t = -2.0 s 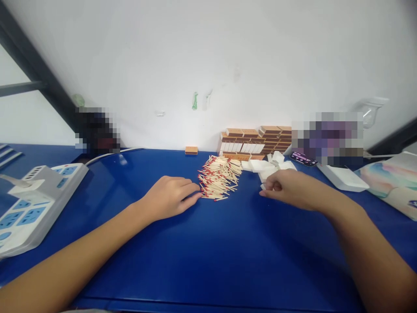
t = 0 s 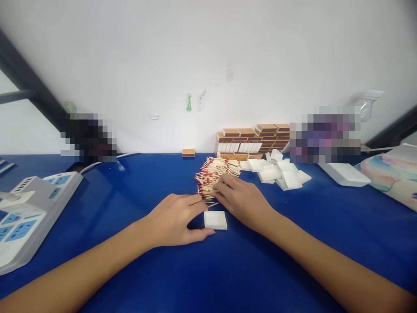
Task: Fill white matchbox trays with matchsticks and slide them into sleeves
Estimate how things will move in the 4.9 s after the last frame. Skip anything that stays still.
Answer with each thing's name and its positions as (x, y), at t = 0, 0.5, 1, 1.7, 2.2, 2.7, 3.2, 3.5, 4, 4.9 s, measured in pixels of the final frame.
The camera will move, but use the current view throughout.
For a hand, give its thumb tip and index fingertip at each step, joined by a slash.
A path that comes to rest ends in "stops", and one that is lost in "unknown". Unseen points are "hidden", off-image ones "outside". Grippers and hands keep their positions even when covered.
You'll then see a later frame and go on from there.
white matchbox tray: (216, 220) (215, 220) (213, 215) (209, 209) (210, 209) (210, 212) (210, 210) (211, 212) (210, 216) (211, 217)
bunch of red-tipped matchsticks: hidden hidden (213, 194) (210, 207) (212, 210) (208, 214) (208, 212) (208, 214) (206, 219) (208, 222)
left hand: (212, 230)/(205, 215) (212, 229)/(205, 214) (210, 226)/(205, 212) (207, 217)/(199, 205) (208, 219)/(201, 207) (208, 221)/(202, 208) (208, 219)/(201, 208) (209, 222)/(202, 209) (213, 228)/(203, 213) (213, 227)/(205, 212)
right hand: (215, 192)/(217, 194) (215, 191)/(218, 193) (218, 189)/(222, 194) (221, 206)/(224, 209) (223, 211)/(222, 206) (219, 211)/(223, 214) (222, 212)/(221, 214) (220, 208)/(222, 213) (211, 217)/(215, 222) (215, 217)/(215, 219)

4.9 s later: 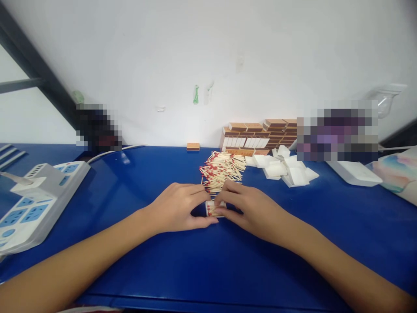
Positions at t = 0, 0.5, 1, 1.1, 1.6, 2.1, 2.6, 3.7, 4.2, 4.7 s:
white matchbox tray: (214, 209) (218, 219) (219, 222) (218, 222) (215, 215) (216, 215) (216, 215) (217, 221) (216, 220) (214, 210)
bunch of red-tipped matchsticks: (214, 211) (218, 225) stops
bunch of red-tipped matchsticks: hidden hidden (213, 198) (214, 198) (222, 195) (218, 196) (217, 197) (217, 198) stops
left hand: (217, 219)/(209, 204) (216, 231)/(207, 214) (216, 237)/(204, 219) (216, 236)/(205, 218) (214, 228)/(203, 212) (215, 228)/(203, 212) (214, 228)/(202, 212) (214, 231)/(204, 217) (214, 230)/(203, 216) (213, 221)/(200, 209)
right hand: (219, 209)/(219, 211) (226, 194)/(226, 195) (216, 198)/(218, 198) (217, 197)/(222, 199) (234, 193)/(237, 197) (225, 194)/(225, 195) (221, 196)/(226, 199) (220, 204)/(223, 200) (222, 198)/(227, 201) (227, 198)/(231, 203)

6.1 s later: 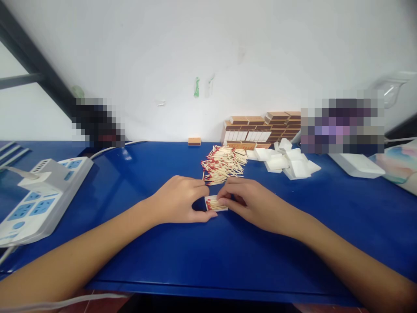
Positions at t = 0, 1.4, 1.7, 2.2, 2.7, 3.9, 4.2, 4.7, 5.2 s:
white matchbox tray: (216, 203) (218, 208) (220, 211) (219, 208) (219, 207) (215, 195) (216, 198) (217, 201) (209, 192)
bunch of red-tipped matchsticks: hidden hidden hidden (217, 182) (219, 181) (226, 182) (216, 197) (217, 200) hidden
left hand: (215, 213)/(202, 201) (217, 218)/(204, 205) (218, 220)/(207, 207) (216, 219)/(205, 205) (217, 217)/(207, 204) (214, 203)/(200, 196) (215, 206)/(203, 197) (216, 210)/(202, 199) (206, 199)/(197, 190)
right hand: (222, 200)/(222, 206) (224, 195)/(224, 200) (219, 179)/(222, 181) (220, 181)/(222, 183) (226, 180)/(228, 185) (238, 176)/(242, 179) (223, 195)/(224, 197) (224, 196)/(224, 200) (224, 193)/(232, 194)

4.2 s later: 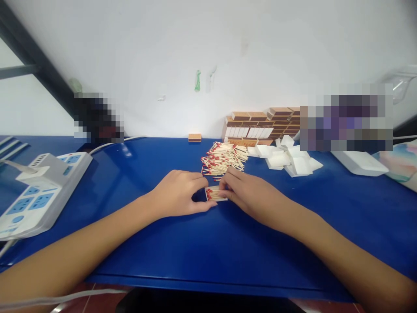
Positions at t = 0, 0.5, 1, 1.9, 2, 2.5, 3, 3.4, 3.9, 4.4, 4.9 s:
white matchbox tray: (216, 194) (217, 197) (208, 188) (210, 191) (211, 194) (213, 196) stops
left hand: (215, 202)/(202, 193) (216, 206)/(202, 195) (205, 195)/(197, 186) (208, 199)/(199, 190) (209, 200)/(199, 192) (211, 204)/(201, 194) stops
right hand: (222, 191)/(224, 194) (224, 192)/(224, 196) (224, 189)/(232, 190) (228, 181)/(232, 184) (227, 181)/(231, 184) (227, 181)/(232, 182) (235, 178)/(238, 182) (224, 181)/(229, 182) (222, 180)/(226, 180) stops

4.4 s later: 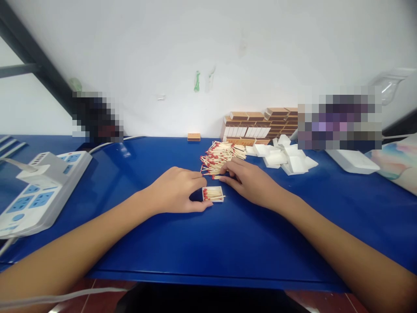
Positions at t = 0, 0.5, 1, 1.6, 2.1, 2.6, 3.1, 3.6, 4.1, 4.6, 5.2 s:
bunch of red-tipped matchsticks: (217, 177) (218, 178) (220, 181) (214, 189) (214, 191) (213, 192) (212, 192) hidden hidden hidden hidden
right hand: (221, 178)/(224, 178) (222, 178)/(223, 179) (223, 179)/(229, 182) (221, 187)/(225, 191) (223, 191)/(229, 191) (221, 192)/(226, 196) (222, 191)/(222, 194) (219, 191)/(220, 194) (220, 190)/(218, 192) (225, 189)/(229, 191) (218, 190)/(221, 192)

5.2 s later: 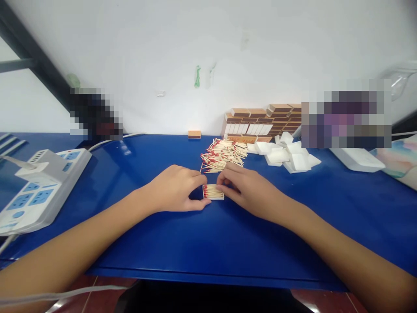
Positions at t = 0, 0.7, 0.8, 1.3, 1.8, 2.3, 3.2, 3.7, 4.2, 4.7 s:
white matchbox tray: (214, 192) (211, 180) (211, 189) (212, 190) (218, 200) (218, 199) (211, 186) stops
bunch of red-tipped matchsticks: hidden hidden hidden (208, 168) (209, 171) (209, 171) (213, 182) (212, 184) stops
left hand: (208, 200)/(202, 189) (208, 193)/(201, 184) (207, 194)/(200, 187) (207, 199)/(201, 190) (212, 210)/(204, 199) (213, 209)/(205, 198) (208, 194)/(199, 187) stops
right hand: (219, 187)/(221, 190) (236, 165)/(237, 167) (229, 170)/(229, 170) (211, 168)/(216, 170) (211, 168)/(212, 169) (211, 168)/(216, 171) (220, 175)/(221, 177) (226, 187)/(232, 190) (222, 181)/(222, 184) (219, 182)/(220, 186)

